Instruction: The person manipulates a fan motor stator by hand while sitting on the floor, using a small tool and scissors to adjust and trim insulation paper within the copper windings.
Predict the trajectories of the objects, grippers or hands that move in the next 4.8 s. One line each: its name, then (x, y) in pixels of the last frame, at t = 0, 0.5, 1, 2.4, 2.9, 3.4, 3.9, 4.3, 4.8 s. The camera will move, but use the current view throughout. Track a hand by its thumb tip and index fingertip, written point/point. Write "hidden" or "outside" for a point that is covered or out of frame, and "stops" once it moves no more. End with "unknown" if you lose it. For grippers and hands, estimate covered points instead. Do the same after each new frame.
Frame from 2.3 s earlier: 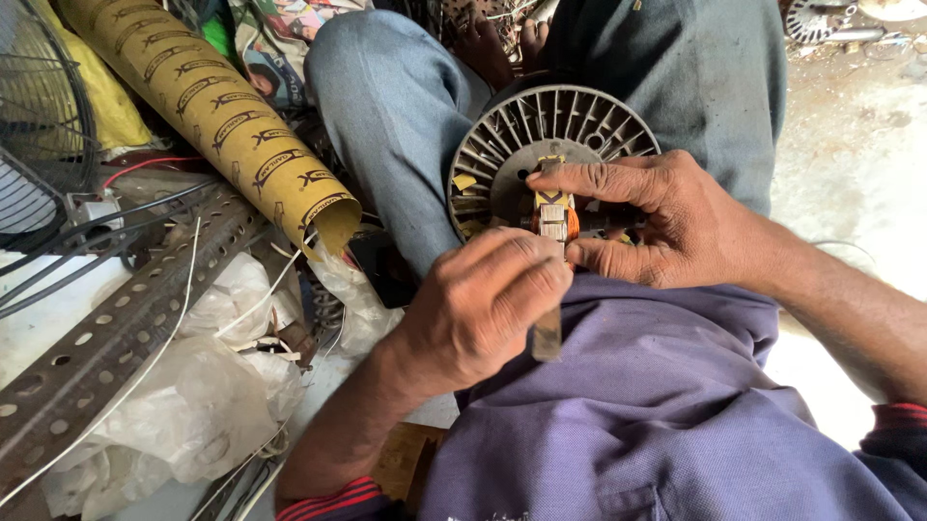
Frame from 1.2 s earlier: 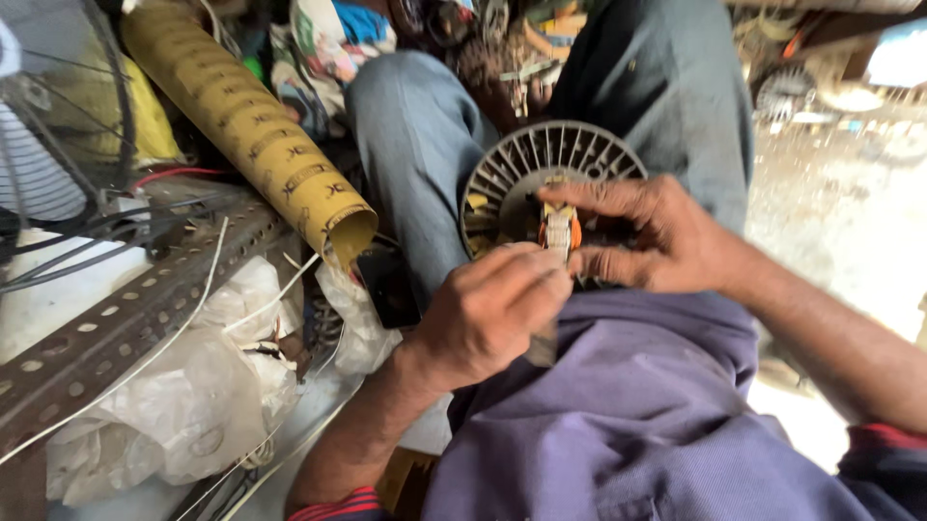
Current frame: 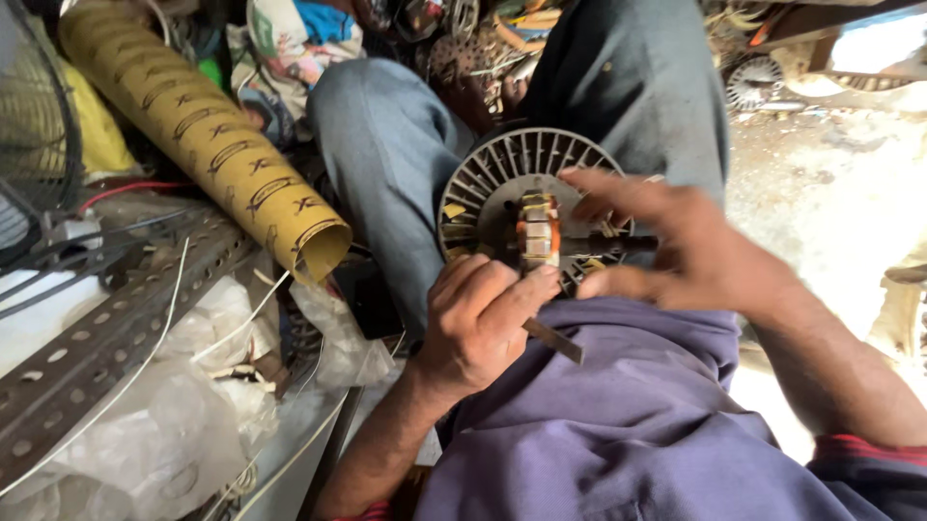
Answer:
copper-wound fan motor stator: (537, 236) (541, 251) (572, 267) (597, 250) (572, 247) (572, 247) (557, 242) (553, 236) (550, 250)
flat metal blade tool with yellow patch: (539, 330) (495, 334) hidden (610, 359) (465, 279) (432, 260) (501, 351) (526, 348) (456, 279)
orange-handled scissors: hidden hidden (740, 3) (708, 293) (782, 57) hidden hidden hidden hidden
left hand: (551, 289)/(553, 268) (527, 291)/(533, 273) (546, 281)/(566, 252) (635, 298)/(643, 291) (493, 268)/(486, 253) (438, 265)/(483, 251) (549, 311)/(552, 304) (556, 306)/(558, 289) (535, 264)/(529, 259)

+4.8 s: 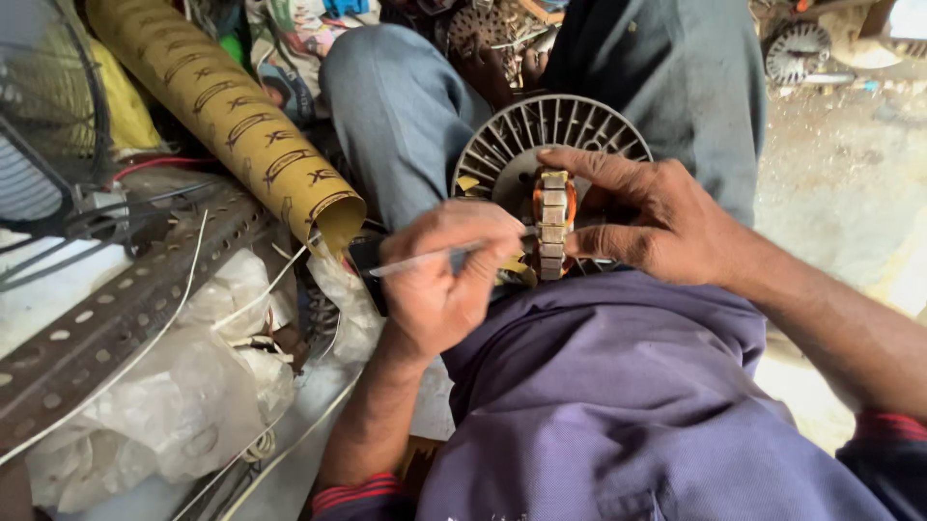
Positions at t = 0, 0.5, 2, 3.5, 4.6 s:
copper-wound fan motor stator: (552, 220) (550, 209) (547, 211) (547, 199) (545, 191)
flat metal blade tool with yellow patch: (446, 252) (518, 269) (498, 274) (505, 298) (501, 280)
left hand: (530, 235)/(522, 229) (548, 253)/(546, 240) (531, 252)/(529, 242) (540, 261)/(543, 235) (536, 239)/(538, 211)

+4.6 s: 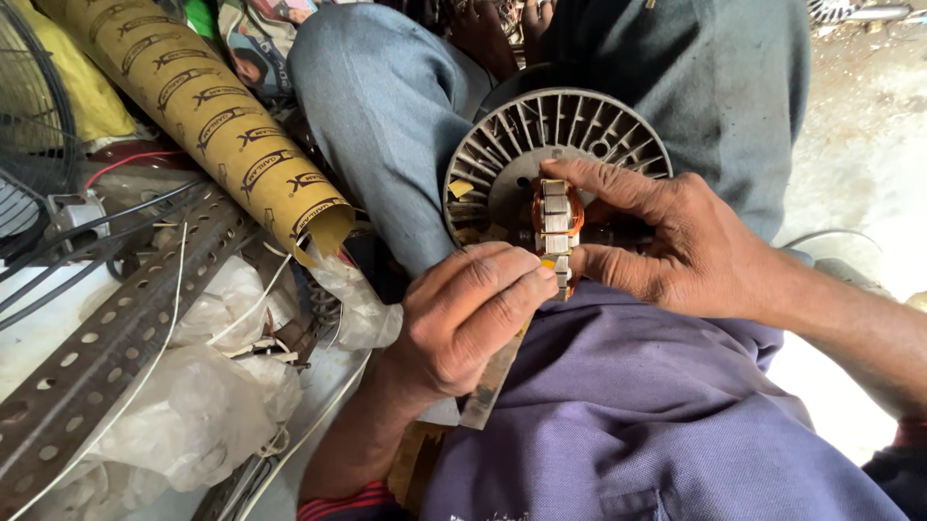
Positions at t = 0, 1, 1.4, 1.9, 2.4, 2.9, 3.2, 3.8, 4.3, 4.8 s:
copper-wound fan motor stator: (555, 229) (551, 219) (555, 245) (580, 244) (588, 241) (598, 238) (596, 236) (598, 236) (595, 231) (583, 235)
flat metal blade tool with yellow patch: (507, 347) (545, 279) (424, 295) (486, 323) (486, 318) (494, 317) (504, 317) (499, 319) (544, 248) (501, 292)
left hand: (544, 296)/(547, 272) (557, 254)/(560, 251) (517, 290)/(511, 285) (553, 292)/(541, 281) (556, 283)/(547, 273) (559, 280)/(547, 269) (570, 279)/(558, 270) (571, 278)/(563, 265) (606, 253)/(611, 242) (581, 269)/(576, 254)
right hand: (580, 264)/(558, 163) (573, 263)/(545, 164) (580, 295)/(555, 184) (622, 281)/(618, 229) (658, 252)/(665, 233) (639, 273)/(637, 257) (622, 264)/(633, 234) (645, 266)/(657, 245) (614, 286)/(614, 168) (606, 291)/(590, 180)

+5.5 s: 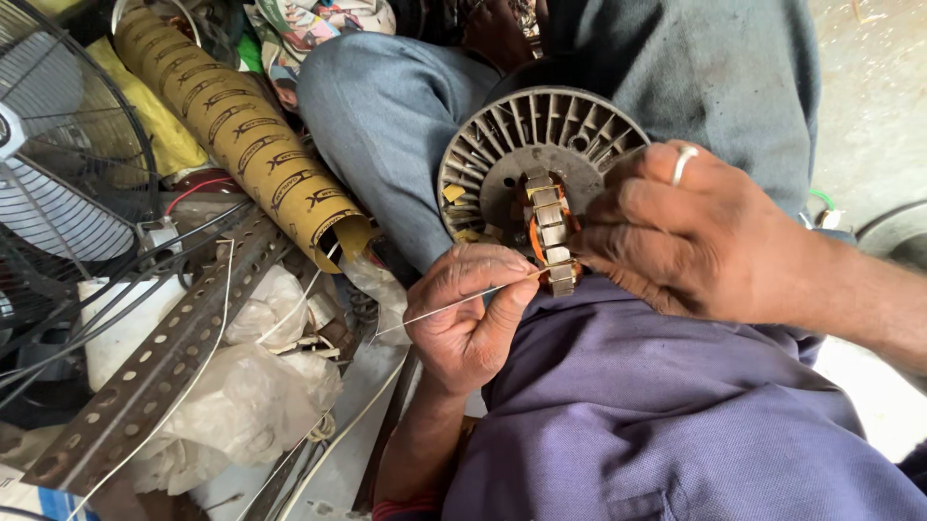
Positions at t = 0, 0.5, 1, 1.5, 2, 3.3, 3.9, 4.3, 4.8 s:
copper-wound fan motor stator: (549, 232) (551, 232) (558, 228) (562, 226) (537, 242) (515, 246) (516, 252) (508, 251) (507, 252)
flat metal blade tool with yellow patch: (461, 301) (476, 300) (464, 299) (461, 308) (481, 271) (480, 359) (444, 342) (516, 377) (512, 379)
left hand: (534, 280)/(518, 270) (539, 283)/(526, 270) (531, 277)/(516, 268) (533, 275)/(519, 264) (543, 266)/(523, 251) (522, 319)/(512, 306) (512, 304)/(495, 299) (539, 322)/(527, 318) (536, 321)/(524, 322)
right hand: (596, 274)/(579, 240) (595, 256)/(591, 237) (599, 254)/(609, 239) (608, 256)/(572, 156) (581, 260)/(506, 188) (557, 285)/(498, 176) stops

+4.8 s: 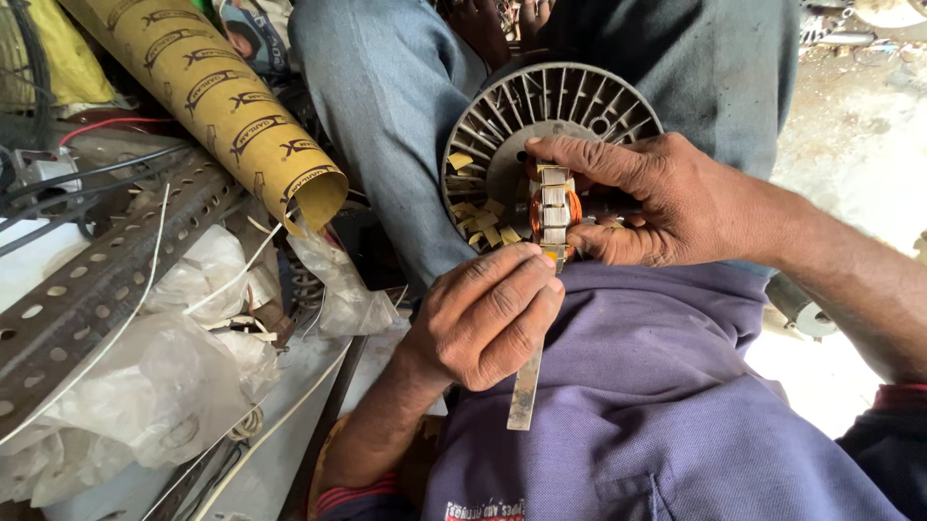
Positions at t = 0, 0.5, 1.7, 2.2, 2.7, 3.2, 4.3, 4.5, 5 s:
flat metal blade tool with yellow patch: (535, 344) (545, 333) (538, 323) (498, 208) (503, 211) (508, 215) (542, 317) (547, 305) (491, 262)
left hand: (560, 288)/(557, 283) (565, 283)/(565, 270) (560, 280)/(562, 258) (541, 212)/(530, 208) (558, 234)/(562, 231) (555, 229)/(540, 222) (557, 281)/(559, 261) (558, 271)/(563, 247) (540, 250)/(535, 237)
right hand: (581, 249)/(538, 140) (579, 247)/(534, 141) (575, 240)/(541, 152) (569, 228)/(536, 152) (579, 237)/(540, 154) (575, 262)/(547, 131) (578, 241)/(543, 135) (578, 241)/(543, 135) (596, 225)/(556, 135)

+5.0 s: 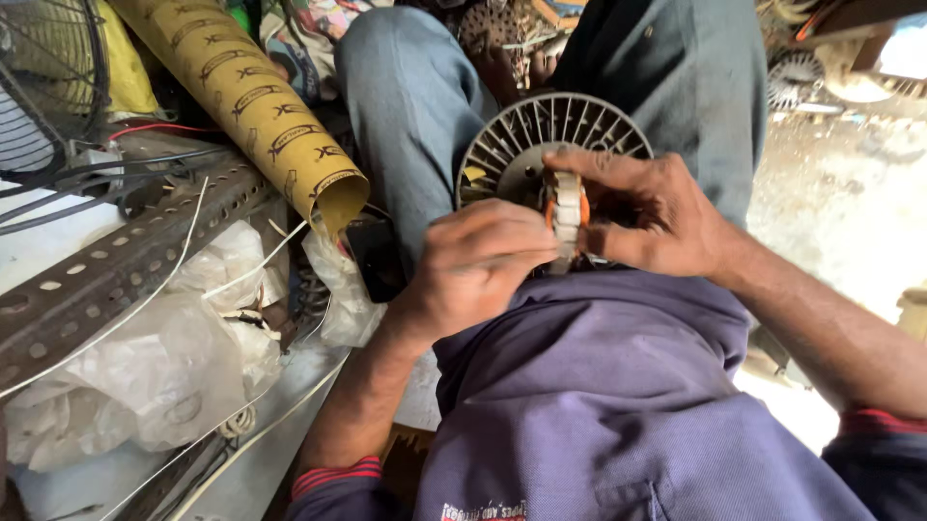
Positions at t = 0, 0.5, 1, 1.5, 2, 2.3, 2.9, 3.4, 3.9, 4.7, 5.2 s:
copper-wound fan motor stator: (566, 214) (576, 204) (577, 208) (577, 208) (577, 208) (586, 210) (600, 201) (587, 197) (584, 195) (601, 198) (598, 179)
flat metal blade tool with yellow patch: (495, 260) (479, 188) stops
small yellow insulation paper piece: hidden hidden hidden (581, 302) (589, 306) (588, 242) (598, 243) (577, 232) (576, 232) hidden hidden
left hand: (541, 248)/(537, 233) (475, 221)/(458, 197) (518, 248)/(508, 242) (568, 307)/(568, 294) (579, 302)/(583, 290) (573, 248)/(580, 230) (583, 247)/(597, 228) (568, 239)/(572, 221) (567, 237)/(570, 223) (554, 205)/(557, 189) (599, 253)/(593, 226)
right hand: (592, 232)/(557, 151) (620, 231)/(584, 142) (707, 212)/(731, 181) (599, 312)/(589, 289) (606, 322)/(603, 304) (603, 272)/(627, 230) (602, 281)/(626, 157) (596, 275)/(591, 135) (592, 273)/(586, 134) (619, 242)/(581, 143) (591, 275)/(618, 236)

